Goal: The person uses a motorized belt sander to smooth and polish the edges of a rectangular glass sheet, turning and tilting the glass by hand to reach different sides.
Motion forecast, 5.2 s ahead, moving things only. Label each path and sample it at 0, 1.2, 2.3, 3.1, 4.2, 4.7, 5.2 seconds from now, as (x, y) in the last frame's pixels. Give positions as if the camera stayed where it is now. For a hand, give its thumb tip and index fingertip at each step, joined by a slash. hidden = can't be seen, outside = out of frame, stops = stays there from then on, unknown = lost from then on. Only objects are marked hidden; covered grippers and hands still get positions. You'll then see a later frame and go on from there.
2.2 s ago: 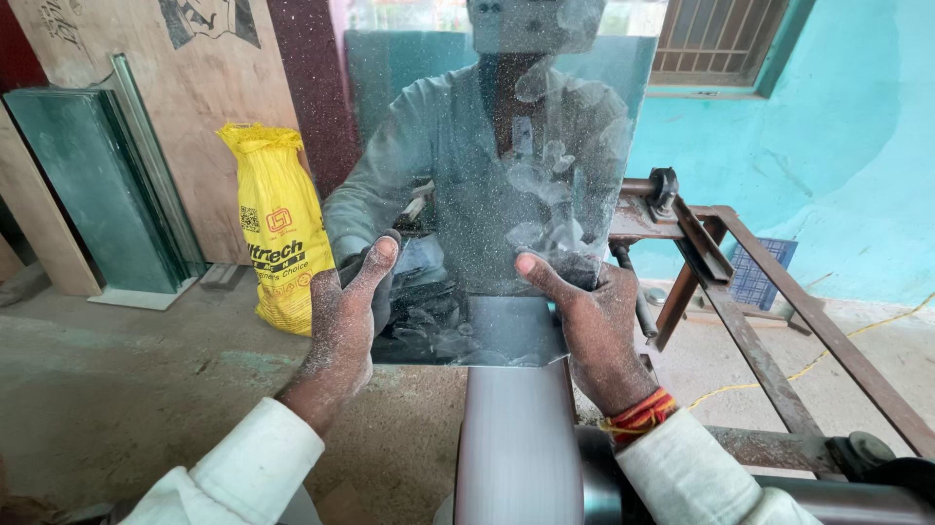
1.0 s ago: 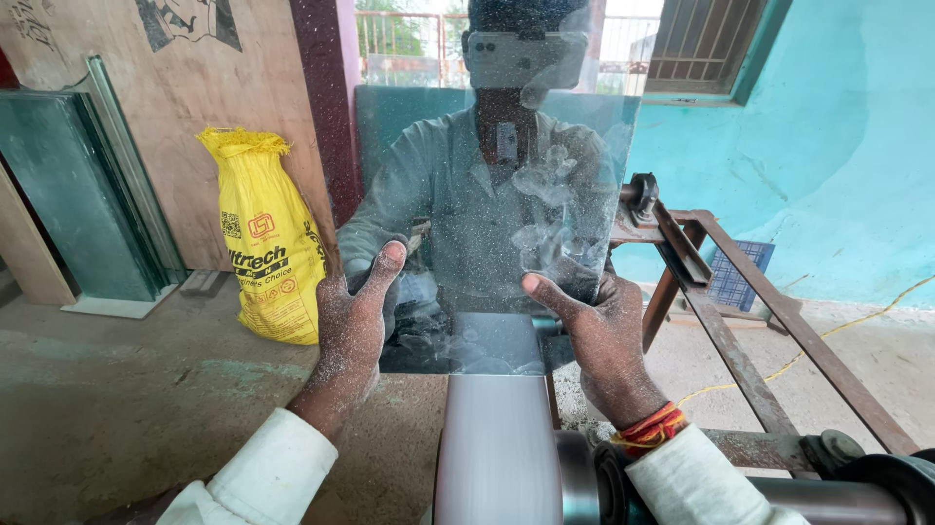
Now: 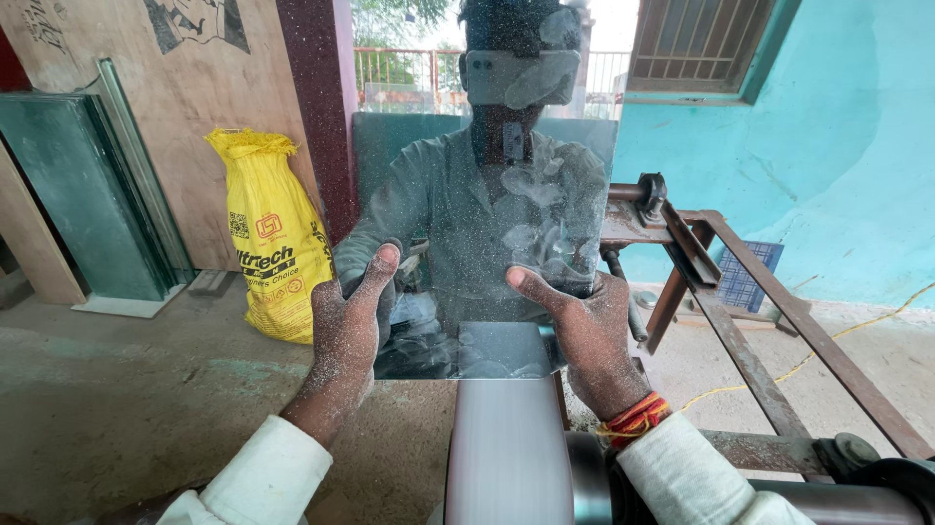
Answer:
rectangular glass sheet: (465, 185) (472, 186) (482, 191) (493, 193) (544, 185) (572, 186) (572, 187)
left hand: (392, 250)/(387, 275) (397, 249)/(399, 259) (407, 244)/(392, 253) (419, 245)/(402, 236) (455, 245)/(454, 242) (482, 253)/(487, 251) (486, 256)/(498, 260)
right hand: (511, 282)/(520, 269) (518, 279)/(526, 278) (520, 279)/(531, 273) (530, 280)/(545, 286) (580, 281)/(597, 284) (616, 283)/(626, 292) (620, 281)/(638, 273)

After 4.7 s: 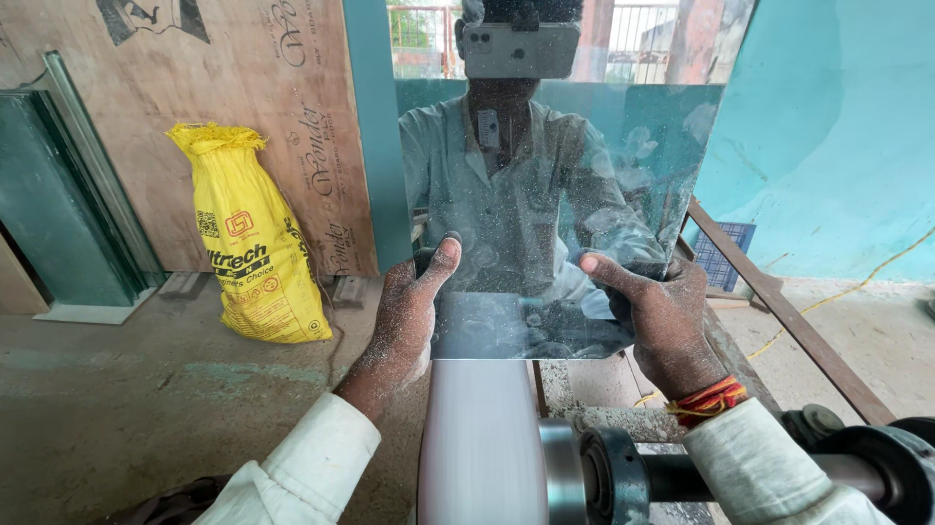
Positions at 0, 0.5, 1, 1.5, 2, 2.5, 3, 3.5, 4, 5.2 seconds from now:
rectangular glass sheet: (541, 172) (541, 174) (538, 181) (533, 186) (531, 186) (530, 187) (522, 186) (519, 186) (488, 183) (434, 185)
left hand: (453, 243)/(460, 241) (458, 246)/(471, 250) (463, 246)/(471, 244) (460, 246)/(466, 247) (457, 248)/(455, 236) (460, 250)/(458, 238) (452, 249)/(458, 251) (447, 246)/(463, 259) (401, 248)/(426, 258) (343, 248)/(362, 269)
right hand: (588, 269)/(598, 276) (592, 266)/(609, 257) (596, 271)/(609, 257) (588, 267)/(602, 276) (586, 266)/(603, 275) (588, 269)/(604, 285) (584, 267)/(600, 276) (577, 266)/(605, 281) (541, 264)/(549, 260) (485, 269)/(493, 264)

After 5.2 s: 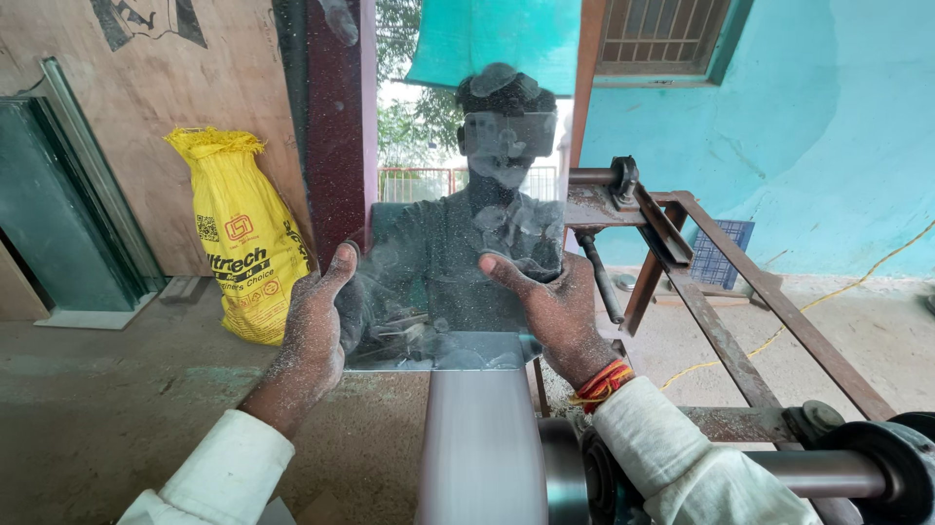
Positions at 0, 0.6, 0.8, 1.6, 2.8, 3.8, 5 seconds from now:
rectangular glass sheet: (434, 184) (434, 174) (427, 173) (432, 172) (490, 182) (544, 185) (488, 183)
left hand: (344, 248)/(363, 269) (340, 249)/(339, 258) (334, 249)/(333, 256) (338, 251)/(341, 255) (393, 253)/(403, 261) (467, 246)/(475, 252) (393, 249)/(401, 268)
right hand: (485, 267)/(493, 262) (488, 271)/(495, 263) (484, 270)/(490, 260) (486, 272)/(493, 261) (533, 273)/(538, 270) (607, 262)/(615, 243) (537, 273)/(546, 269)

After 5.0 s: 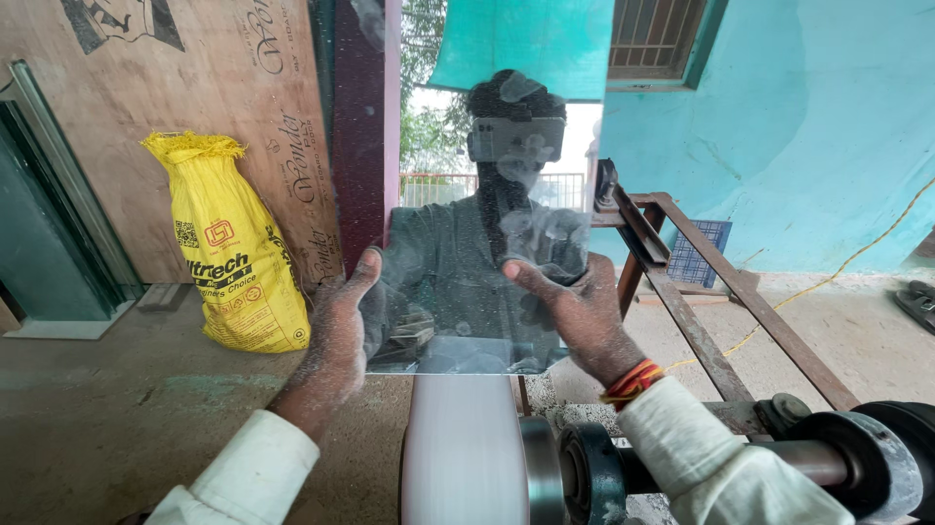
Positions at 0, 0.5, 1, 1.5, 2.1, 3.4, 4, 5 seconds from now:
rectangular glass sheet: (462, 187) (403, 189) (407, 187) (488, 178) (516, 180) (525, 174) (475, 176) (391, 183)
left hand: (369, 255)/(379, 273) (314, 256)/(336, 273) (321, 264)/(341, 271) (393, 254)/(408, 271) (437, 255)/(450, 259) (432, 262)/(450, 253) (375, 267)/(389, 263) (305, 273)/(321, 271)
right hand: (511, 275)/(521, 270) (457, 275)/(468, 269) (463, 276)/(472, 270) (531, 279)/(536, 267) (576, 274)/(601, 262) (581, 272)/(589, 263) (523, 272)/(530, 261) (456, 274)/(464, 267)

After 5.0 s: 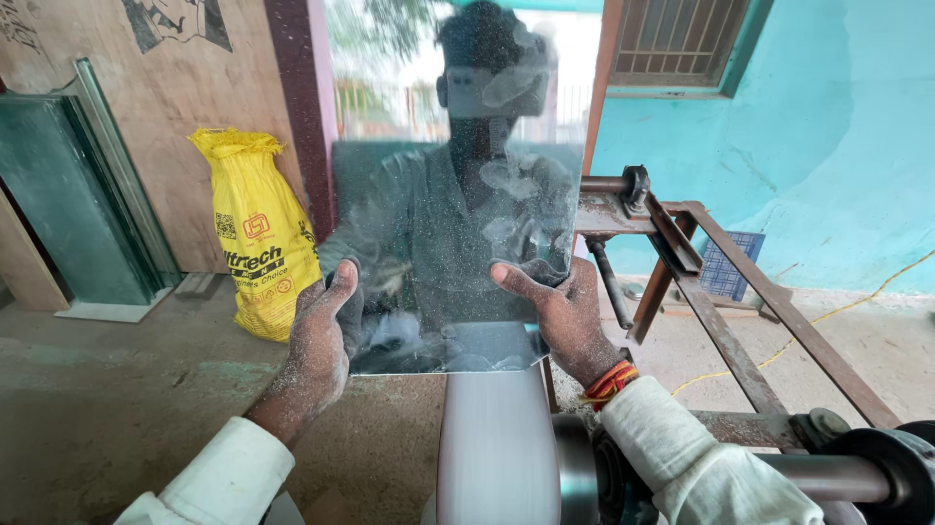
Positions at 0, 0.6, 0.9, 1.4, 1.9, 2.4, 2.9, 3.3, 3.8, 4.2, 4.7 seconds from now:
rectangular glass sheet: (435, 182) (502, 191) (530, 193) (556, 194) (515, 203) (443, 203) (442, 190) (467, 186) (520, 188) (560, 189) (562, 193)
left hand: (347, 267)/(360, 265) (409, 257)/(424, 266) (448, 256)/(447, 259) (485, 255)/(469, 254) (421, 257)/(428, 265) (354, 271)/(371, 281) (353, 262)/(362, 269) (374, 262)/(393, 268) (419, 261)/(433, 255) (468, 257)/(482, 265) (473, 256)/(478, 255)
right hand: (496, 275)/(503, 268) (551, 274)/(560, 291) (586, 278)/(600, 291) (622, 275)/(639, 286) (564, 271)/(571, 283) (499, 272)/(505, 282) (503, 276)/(504, 266) (523, 275)/(527, 267) (576, 282)/(577, 270) (618, 283)/(627, 273) (624, 278)/(633, 283)

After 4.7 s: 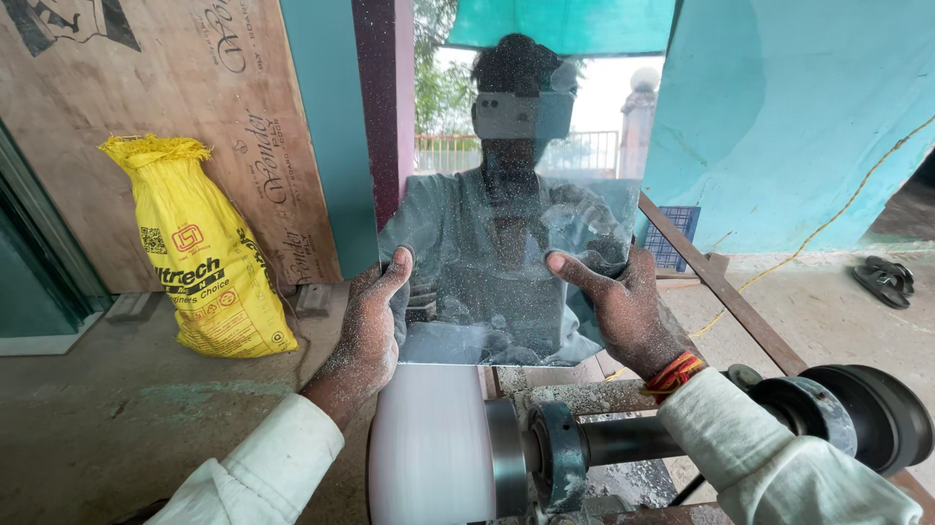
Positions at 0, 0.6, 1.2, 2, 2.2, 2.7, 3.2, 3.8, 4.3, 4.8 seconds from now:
rectangular glass sheet: (488, 179) (427, 179) (350, 192) (485, 181) (496, 181) (448, 180) (351, 187) (423, 180) (490, 157) (434, 166)
left hand: (405, 251)/(414, 249) (329, 261)/(353, 258) (257, 272)/(290, 269) (397, 260)/(416, 257) (409, 261)/(423, 257) (344, 272)/(361, 263) (270, 280)/(297, 278) (334, 275)/(355, 271) (401, 255)/(421, 244) (334, 267)/(354, 260)
right hand: (552, 259)/(565, 263) (485, 264)/(490, 263) (421, 269)/(428, 269) (555, 283)/(549, 258) (565, 263)/(572, 286) (505, 265)/(511, 247) (427, 264)/(435, 265) (484, 258)/(487, 254) (571, 268)/(560, 255) (493, 258)/(501, 276)

